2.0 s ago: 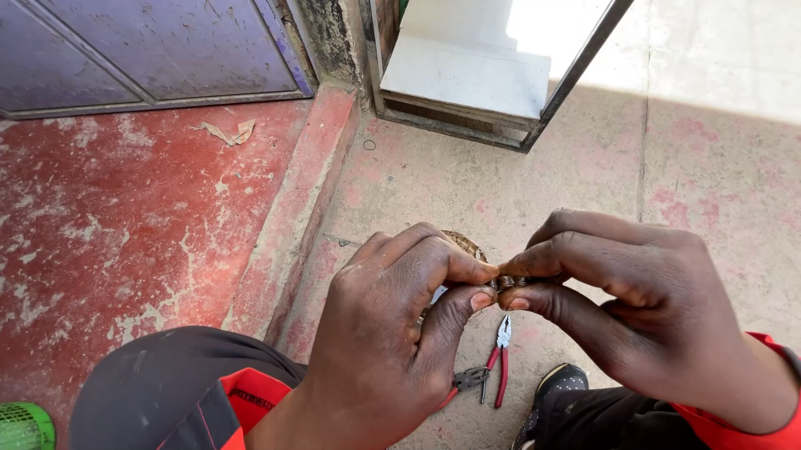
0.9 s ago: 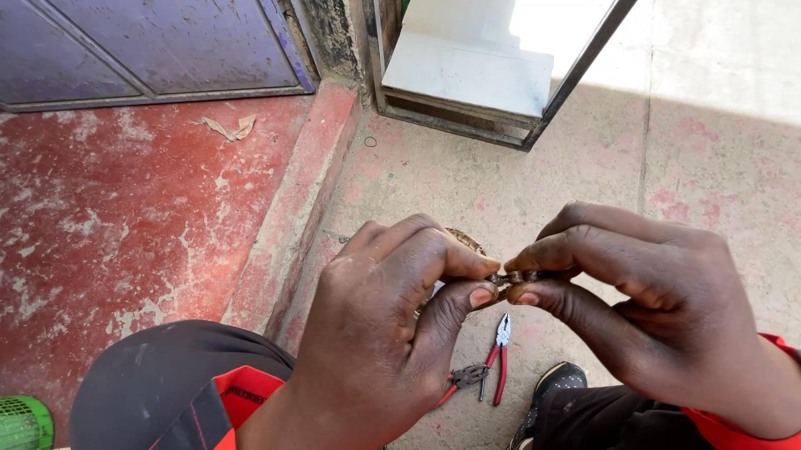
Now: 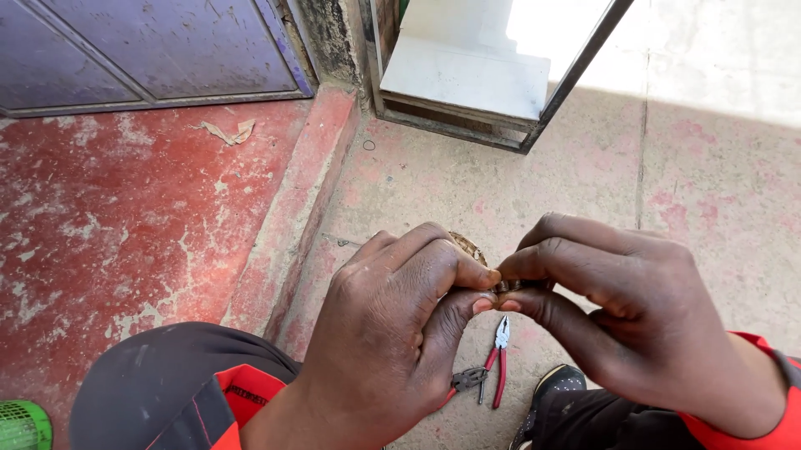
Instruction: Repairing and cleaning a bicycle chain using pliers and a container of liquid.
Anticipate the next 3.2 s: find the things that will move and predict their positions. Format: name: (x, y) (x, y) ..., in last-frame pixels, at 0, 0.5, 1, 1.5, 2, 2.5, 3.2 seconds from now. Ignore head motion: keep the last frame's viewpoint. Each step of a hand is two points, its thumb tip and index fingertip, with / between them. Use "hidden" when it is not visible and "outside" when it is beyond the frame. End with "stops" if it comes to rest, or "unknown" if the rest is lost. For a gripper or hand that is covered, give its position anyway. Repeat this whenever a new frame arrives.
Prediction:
rusty bicycle chain: (506, 286) (518, 292) (510, 294) (501, 281) (497, 285) (499, 271) (480, 267)
left hand: (482, 291)/(487, 291) (496, 298)/(496, 276) (496, 312)/(497, 296) (472, 279)/(478, 277) (481, 282)/(482, 280) (471, 271)/(473, 275) (462, 263)/(455, 257)
right hand: (497, 302)/(495, 287) (518, 305)/(527, 299) (521, 294)/(531, 288) (520, 293)/(520, 298) (509, 275)/(506, 299) (530, 270)/(537, 278) (530, 276)/(528, 277)

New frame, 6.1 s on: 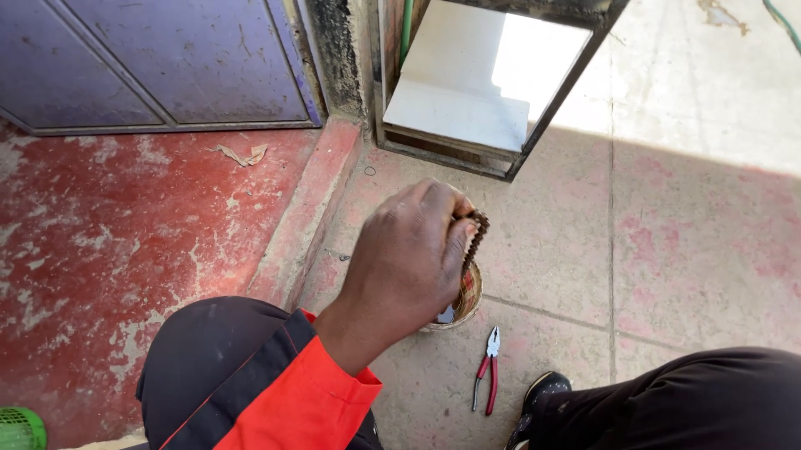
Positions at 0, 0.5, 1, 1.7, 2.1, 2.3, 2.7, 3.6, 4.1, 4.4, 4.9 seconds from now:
rusty bicycle chain: (477, 235) (456, 238) (457, 233) (458, 225) (434, 215) (469, 227) (499, 237) (512, 246) (509, 246) (516, 243) (516, 243)
left hand: (468, 223)/(460, 224) (446, 223)/(443, 217) (448, 226)/(442, 220) (438, 213)/(432, 214) (428, 205)/(424, 203) (451, 210)/(449, 205) (488, 237)/(487, 233) (498, 247)/(500, 250) (494, 249)/(497, 249) (481, 250)/(490, 246) (496, 246)/(501, 248)

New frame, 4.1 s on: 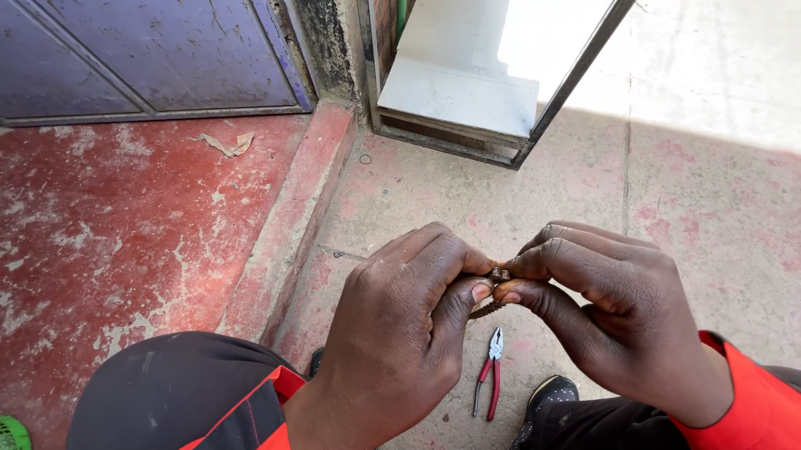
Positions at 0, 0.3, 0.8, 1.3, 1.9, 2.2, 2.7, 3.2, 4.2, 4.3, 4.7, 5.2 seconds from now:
rusty bicycle chain: (499, 276) (507, 275) (508, 275) (507, 272) (505, 279) (504, 273) (504, 272) (507, 279) (497, 279) (501, 273) (497, 293) (513, 280)
left hand: (480, 282)/(484, 281) (464, 283)/(475, 279) (482, 280)/(489, 282) (477, 278)/(484, 282) (487, 283)/(489, 287) (475, 278)/(479, 281) (480, 276)/(486, 279) (484, 284)/(485, 288) (477, 284)/(474, 267) (478, 283)/(474, 264) (484, 298)/(495, 279) (497, 295)/(493, 273)
right hand: (506, 288)/(509, 292) (528, 286)/(532, 288) (529, 286)/(529, 288) (530, 286)/(537, 290) (516, 291)/(519, 294) (527, 288)/(535, 288) (527, 287)/(533, 289) (520, 291)/(525, 287) (511, 292)/(511, 295) (518, 281)/(519, 290) (516, 292)/(505, 289) (521, 287)/(526, 300)

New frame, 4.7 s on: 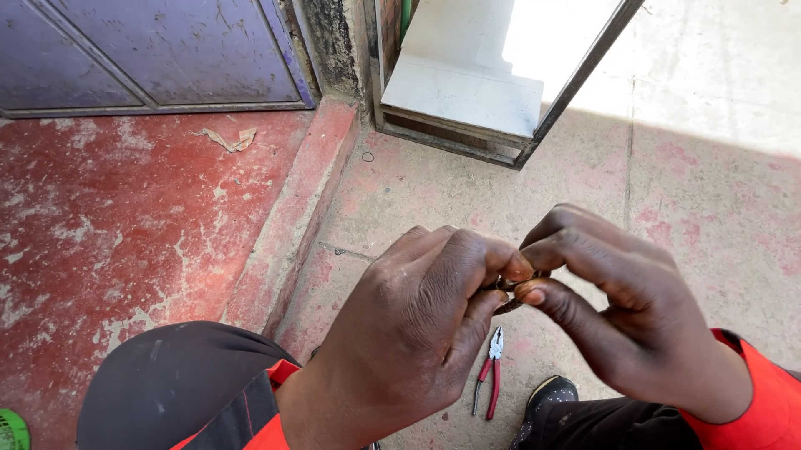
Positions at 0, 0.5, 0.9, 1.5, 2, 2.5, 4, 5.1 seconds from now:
rusty bicycle chain: (508, 286) (525, 274) (528, 266) (512, 286) (525, 273) (514, 294) (517, 281) (522, 275)
left hand: (495, 291)/(507, 272) (508, 289)/(504, 266) (497, 283)/(501, 279) (492, 294)/(490, 299) (502, 290)/(508, 280) (491, 293)/(503, 297) (507, 283)/(508, 287) (492, 273)/(494, 275)
right hand: (528, 286)/(516, 283) (533, 281)/(537, 294) (543, 275)/(541, 284) (524, 293)/(519, 297) (547, 276)/(546, 286) (531, 301)/(541, 309) (529, 291)/(523, 289) (546, 287)/(540, 283)

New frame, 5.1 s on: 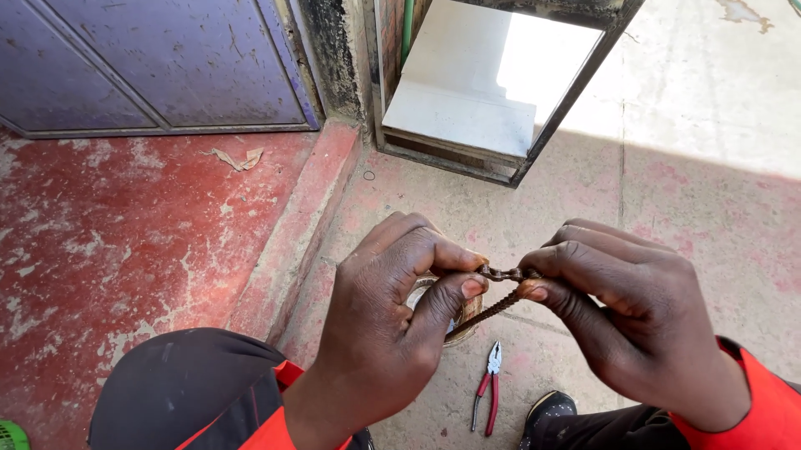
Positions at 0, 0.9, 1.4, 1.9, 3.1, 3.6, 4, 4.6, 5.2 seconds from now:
rusty bicycle chain: (503, 275) (498, 267) (506, 285) (498, 278) (505, 291) (503, 289) (506, 289) (502, 285) (489, 293)
left hand: (476, 273)/(477, 275) (470, 270)/(471, 268) (482, 277)/(484, 276) (472, 280)/(479, 280) (493, 288)/(491, 289) (492, 292)/(491, 293) (485, 288)/(489, 288) (479, 281)/(481, 279) (472, 284)/(478, 288)
right hand: (524, 285)/(520, 283) (523, 281)/(519, 279) (516, 288)/(513, 287) (521, 289)/(507, 283) (506, 302)/(505, 302) (507, 300)/(504, 302) (512, 295)/(510, 297) (520, 289)/(514, 289) (507, 297)/(507, 300)

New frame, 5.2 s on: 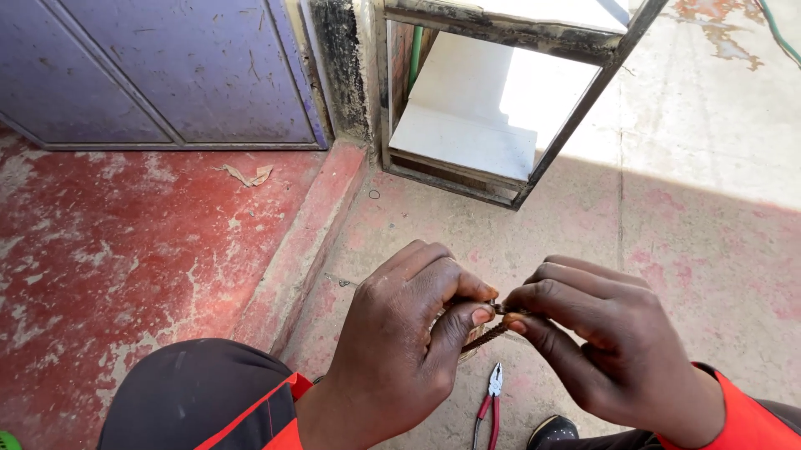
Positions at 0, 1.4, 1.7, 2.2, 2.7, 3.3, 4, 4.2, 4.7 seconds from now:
rusty bicycle chain: (497, 310) (507, 308) (504, 309) (508, 314) (504, 301) (508, 303) (518, 305) stops
left hand: (481, 301)/(486, 304) (490, 305)/(491, 307) (487, 306)/(483, 310) (495, 311)/(495, 311) (481, 299)/(480, 296) (480, 296)/(485, 298) (495, 305)/(502, 305) stops
right hand: (514, 314)/(513, 317) (512, 319)/(509, 320) (511, 316)/(508, 316) (515, 325)/(514, 325) (515, 316)/(509, 315) (515, 312)/(511, 309) (530, 319)/(530, 322) (528, 323)/(532, 326) (525, 326)/(524, 328)

